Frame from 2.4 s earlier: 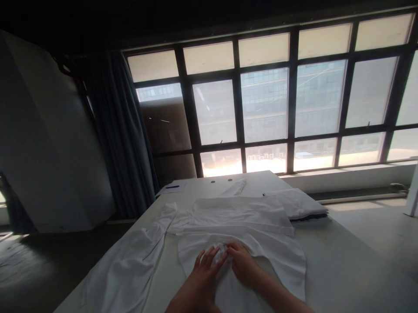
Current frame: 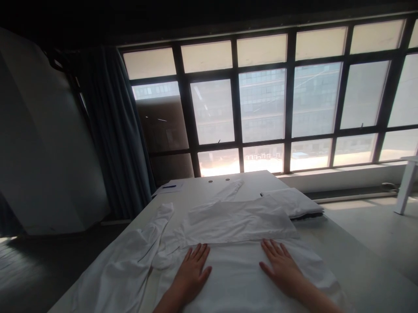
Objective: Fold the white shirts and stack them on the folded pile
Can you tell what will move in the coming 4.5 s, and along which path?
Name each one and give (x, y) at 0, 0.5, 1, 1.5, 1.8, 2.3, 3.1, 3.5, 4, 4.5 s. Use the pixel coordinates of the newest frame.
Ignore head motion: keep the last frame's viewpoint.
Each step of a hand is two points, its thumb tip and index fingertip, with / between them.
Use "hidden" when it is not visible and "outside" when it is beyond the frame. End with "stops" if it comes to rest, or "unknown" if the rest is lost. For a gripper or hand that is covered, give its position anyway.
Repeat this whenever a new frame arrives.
white long-sleeved shirt: (238, 254) (237, 253) (238, 254) (239, 254) (240, 256) (240, 264) (238, 264) (240, 272) stops
left hand: (211, 268)/(211, 248) (206, 272)/(205, 252) (203, 270)/(200, 252) (203, 274)/(204, 253) (206, 287)/(206, 260) unknown
right hand: (262, 264)/(261, 244) (279, 264)/(275, 248) (292, 280)/(287, 259) (324, 272)/(321, 265) (337, 286)/(325, 275) (291, 275)/(281, 272) (276, 241)/(277, 228) (290, 265)/(288, 248) (237, 253)/(233, 238) (289, 242)/(289, 230)

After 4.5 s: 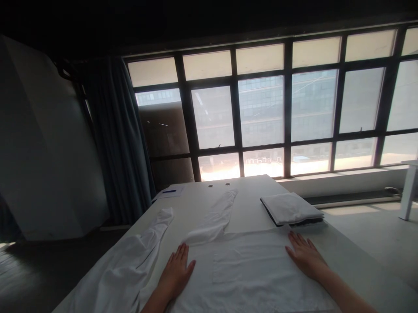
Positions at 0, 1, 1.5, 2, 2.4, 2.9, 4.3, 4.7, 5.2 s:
white long-sleeved shirt: (240, 276) (238, 273) (238, 265) (237, 257) (239, 259) (239, 262) (236, 255) stops
left hand: (194, 261)/(187, 247) (177, 263)/(180, 259) (178, 251)/(182, 239) (205, 234)/(204, 227) (223, 289)/(217, 263) (192, 302)/(189, 275) (187, 279)/(190, 263) (182, 267)/(186, 266) (185, 281)/(186, 273)
right hand: (289, 248)/(289, 236) (302, 249)/(298, 234) (299, 236)/(293, 216) (267, 228)/(260, 214) (252, 273)/(250, 251) (296, 279)/(291, 261) (257, 272)/(257, 276) (217, 287)/(215, 281) outside/(224, 306)

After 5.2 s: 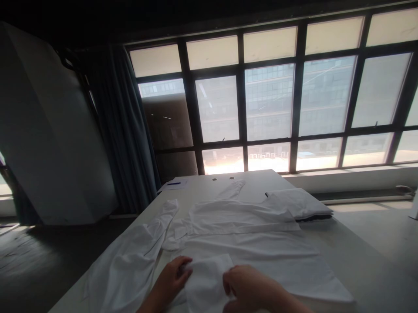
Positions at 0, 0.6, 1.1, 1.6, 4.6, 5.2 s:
left hand: (191, 270)/(191, 262) (184, 258)/(188, 258) (185, 268)/(183, 259) (175, 291)/(179, 269) unknown
right hand: (230, 306)/(229, 296) (219, 257)/(220, 251) (234, 242)/(239, 245) (227, 311)/(218, 303) (262, 218)/(262, 212) (263, 216)/(269, 217)

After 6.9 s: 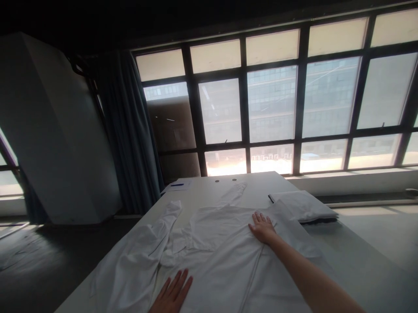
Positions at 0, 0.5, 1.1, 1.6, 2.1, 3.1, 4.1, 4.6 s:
white long-sleeved shirt: (240, 257) (241, 263) (242, 264) (243, 266) (245, 277) (246, 275) (247, 269) (248, 271)
right hand: (250, 225)/(253, 215) (250, 242)/(249, 229) (257, 232)/(259, 220) (260, 239)/(261, 226) (263, 261)/(260, 243) (275, 242)/(272, 235) (242, 234)/(240, 233) (240, 233)/(238, 232)

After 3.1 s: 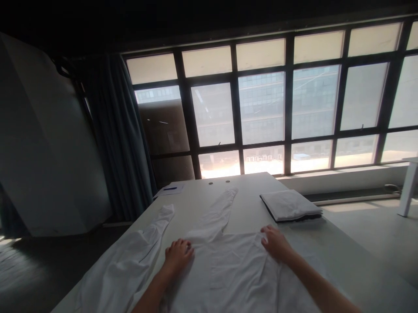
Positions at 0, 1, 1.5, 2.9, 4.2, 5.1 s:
right hand: (264, 240)/(262, 234) (233, 235)/(232, 233) (231, 234)/(229, 233) (228, 228)/(226, 236) (228, 250)/(223, 243) (225, 241)/(219, 237)

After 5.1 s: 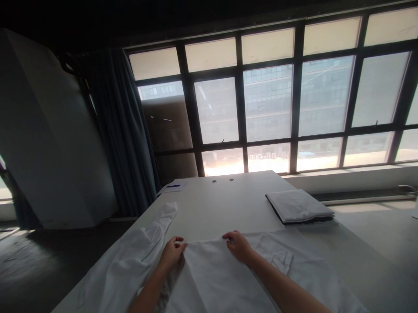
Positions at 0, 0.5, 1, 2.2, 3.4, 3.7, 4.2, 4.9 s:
white long-sleeved shirt: (242, 275) (242, 275) (242, 276) (241, 274) (243, 271) (244, 259) (243, 263) (247, 267)
left hand: (189, 239)/(184, 241) (184, 237)/(180, 241) (186, 240)/(185, 243) (219, 259)/(215, 240) (192, 246)/(186, 246) unknown
right hand: (230, 242)/(223, 237) (228, 246)/(222, 235) (226, 247)/(223, 235) (236, 247)/(236, 233) (300, 232)/(301, 233) (293, 210)/(292, 209) (280, 253)/(291, 261) (300, 285)/(308, 293)

